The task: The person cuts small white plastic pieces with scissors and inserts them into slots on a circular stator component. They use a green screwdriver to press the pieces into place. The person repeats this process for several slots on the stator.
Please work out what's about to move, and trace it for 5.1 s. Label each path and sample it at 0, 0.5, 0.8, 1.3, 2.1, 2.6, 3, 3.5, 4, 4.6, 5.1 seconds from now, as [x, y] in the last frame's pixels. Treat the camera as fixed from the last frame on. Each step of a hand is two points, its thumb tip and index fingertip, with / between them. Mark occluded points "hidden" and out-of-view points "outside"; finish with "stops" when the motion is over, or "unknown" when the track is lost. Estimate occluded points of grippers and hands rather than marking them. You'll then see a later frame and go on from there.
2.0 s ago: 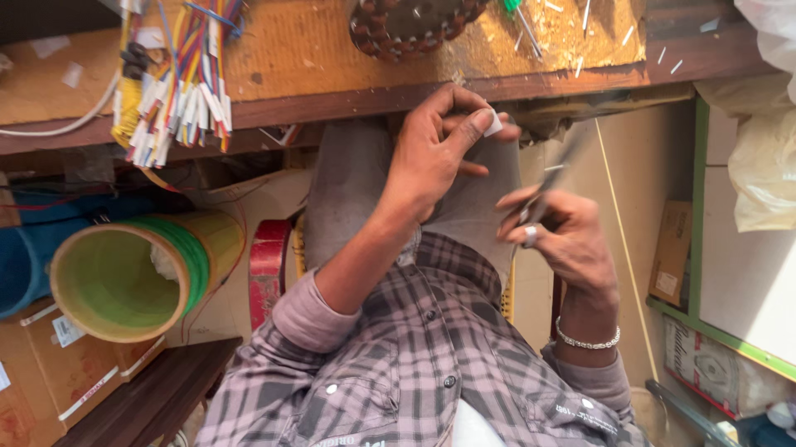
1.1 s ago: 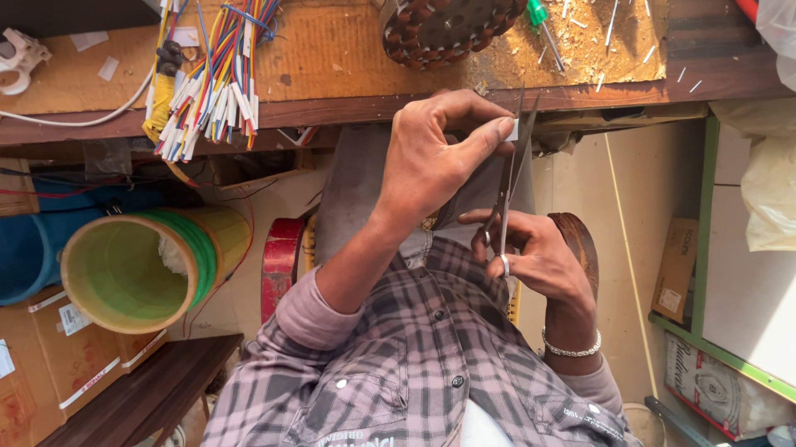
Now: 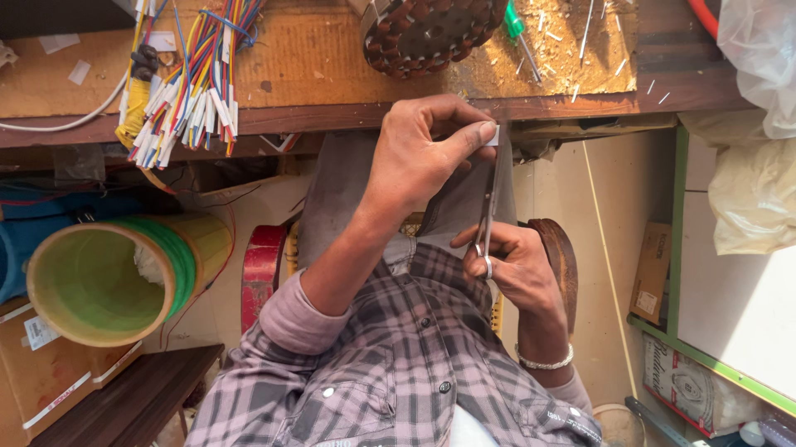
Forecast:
metal scissors: [489, 199] [637, 49] [588, 25] [627, 12] stops
small white plastic piece: [493, 135] [474, 141] [476, 147] [467, 146] [464, 143] [482, 131] [468, 134] [467, 167] [475, 166] [466, 157] [489, 200]
left hand: [487, 128]/[491, 127] [460, 142]/[469, 134] [464, 147]/[467, 136] [463, 151]/[466, 133] [455, 142]/[449, 138] [475, 135]/[470, 122] [457, 149]/[455, 130] [462, 187]/[461, 177] [468, 180]/[464, 174] [454, 167]/[444, 154] [486, 217]/[479, 188]
right hand: [465, 262]/[457, 242] [649, 111]/[676, 96] [585, 82]/[584, 74] [474, 148]/[481, 135] [472, 144]/[477, 131] [489, 136]/[498, 119] [472, 128]/[484, 119] [459, 185]/[473, 162] [471, 166]/[489, 154] [464, 159]/[482, 144] [510, 186]/[510, 182]

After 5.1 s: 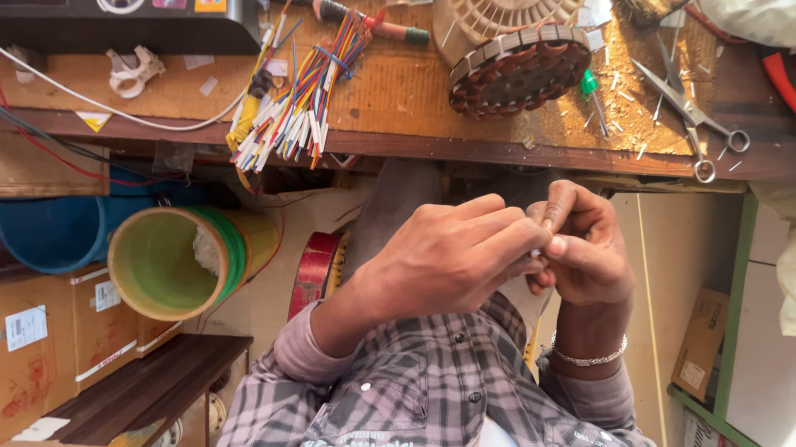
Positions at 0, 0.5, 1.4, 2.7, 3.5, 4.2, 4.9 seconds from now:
circular copper-wound stator: [519, 72] [519, 72] [523, 65] [535, 77] [534, 72] [484, 84] [526, 68]
small white plastic piece: [537, 251] [539, 196] [551, 54] [548, 86] [550, 77] [495, 89] [525, 80]
left hand: [534, 267]/[533, 241] [522, 229]/[515, 175] [530, 75]/[540, 15] [547, 95]/[542, 50] [553, 93]/[536, 50] [504, 88]/[495, 49] [524, 90]/[507, 62]
right hand: [558, 240]/[556, 235] [546, 191]/[558, 187] [569, 55]/[573, 44] [556, 85]/[563, 91] [563, 80]/[562, 79] [517, 88]/[523, 80] [538, 83]/[534, 80]

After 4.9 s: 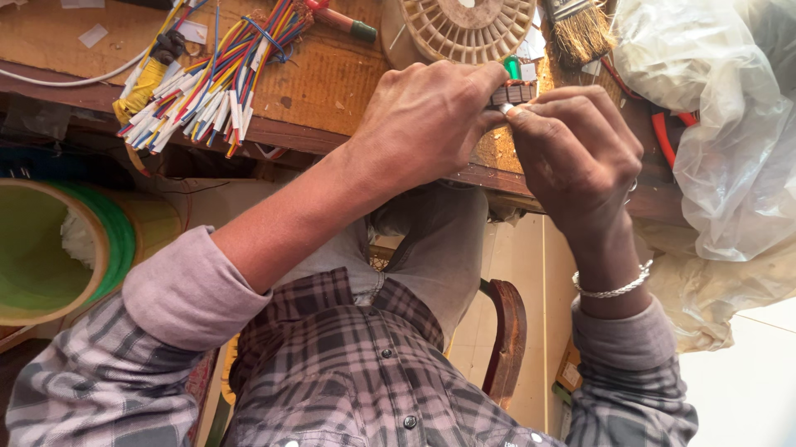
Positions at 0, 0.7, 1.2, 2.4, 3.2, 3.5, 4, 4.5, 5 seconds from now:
circular copper-wound stator: [501, 96] [508, 98] [505, 101] [489, 147] [493, 148] [489, 142] [483, 106] [497, 104] [515, 120]
small white plastic piece: [506, 108] [507, 116] [510, 113] [497, 164] [504, 161] [502, 156] hidden hidden hidden
left hand: [497, 116]/[484, 86] [482, 123]/[477, 95] [491, 116]/[482, 90] [502, 171]/[495, 119] [508, 171]/[493, 129] [504, 165]/[488, 128] [476, 133]/[466, 76] [496, 124]/[513, 73] [514, 138]/[550, 98]
right hand: [517, 113]/[518, 110] [517, 127]/[516, 119] [516, 122]/[517, 115] [495, 165]/[523, 124] [499, 162]/[515, 143] [499, 163]/[521, 138] [507, 118]/[539, 82] [486, 140]/[525, 111] [514, 147]/[539, 137]

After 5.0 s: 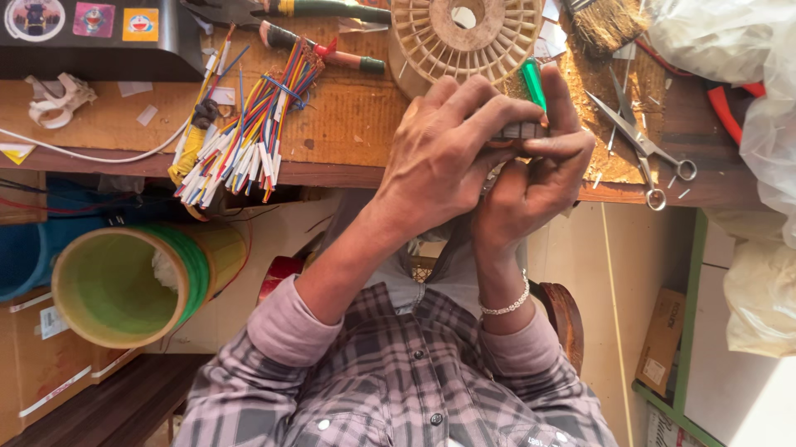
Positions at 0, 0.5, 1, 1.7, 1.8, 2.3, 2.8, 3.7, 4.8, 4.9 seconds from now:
metal scissors: [639, 142] [639, 142] [639, 142] [639, 142] [639, 142] [639, 142] [639, 142] [622, 186] [474, 289] [471, 290]
circular copper-wound stator: [507, 133] [498, 123] [502, 140] [481, 136] [481, 135] [476, 142] [481, 175] stops
small white plastic piece: hidden hidden hidden hidden hidden [567, 119] [520, 193] [486, 237] [476, 243] [476, 241]
left hand: [507, 152]/[532, 112] [502, 135]/[509, 94] [501, 152]/[503, 113] [480, 152]/[488, 95] [476, 150]/[484, 100] [468, 163]/[485, 78] [478, 222]/[486, 172] [479, 235]/[484, 223] [475, 234]/[475, 231] [471, 234]/[472, 232]
right hand: [515, 157]/[534, 147] [504, 119]/[520, 134] [563, 137]/[569, 124] [544, 75]/[563, 73] [540, 76]/[555, 76] [568, 126]/[585, 107] [519, 198]/[608, 153] [596, 240]/[636, 206] [458, 358]/[442, 316] [459, 356]/[442, 317]

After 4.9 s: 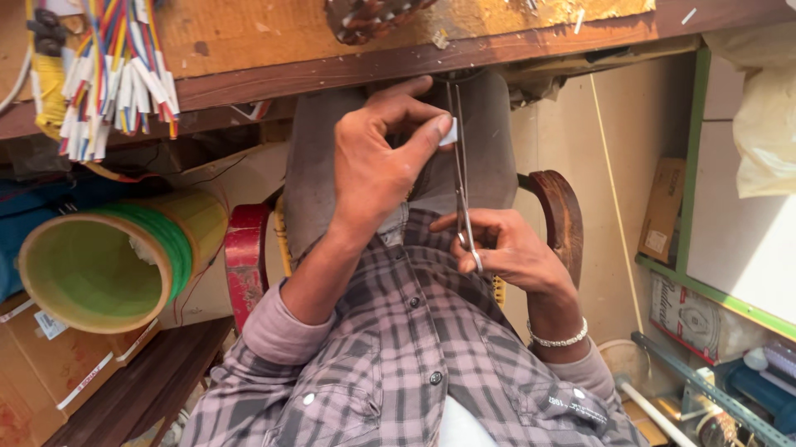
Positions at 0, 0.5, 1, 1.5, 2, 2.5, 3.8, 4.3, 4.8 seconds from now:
metal scissors: [460, 194] [555, 143] [611, 105] [456, 191] [456, 191] [472, 188] outside stops
small white plastic piece: [449, 130] [441, 110] [483, 150] [442, 125] [440, 120] [436, 122] [449, 145] [466, 145] [446, 142]
left hand: [440, 123]/[443, 121] [432, 99]/[438, 97] [469, 158]/[479, 128] [428, 118]/[435, 112] [431, 110]/[436, 111] [426, 112]/[433, 112] [436, 144]/[439, 138] [450, 156]/[453, 147] [433, 143]/[431, 137]
right hand: [459, 271]/[439, 233] [470, 216]/[476, 174] [496, 152]/[513, 127] [458, 271]/[436, 220] [460, 271]/[437, 230] [478, 260]/[465, 230] [463, 146]/[464, 118] [466, 154]/[478, 150] [440, 138]/[457, 126]

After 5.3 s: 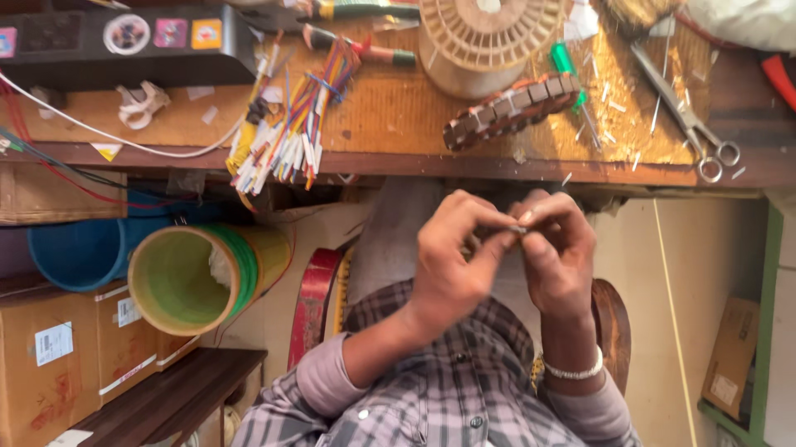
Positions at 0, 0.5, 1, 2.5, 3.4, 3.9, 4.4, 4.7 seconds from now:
small white plastic piece: [520, 228] [499, 223] [502, 240] [500, 252] [553, 99] [536, 100] [550, 113] [563, 110]
left hand: [516, 231]/[511, 220] [493, 232]/[487, 222] [494, 244]/[493, 237] [498, 255]/[490, 245] [483, 123]/[506, 88] [501, 123]/[511, 113] [516, 120]/[516, 64] [529, 119]/[525, 66]
right hand: [534, 242]/[526, 223] [499, 225]/[509, 217] [504, 236]/[513, 237] [512, 248]/[508, 244] [564, 92]/[578, 94] [548, 98]/[561, 99] [552, 107]/[574, 105] [562, 104]/[583, 105]

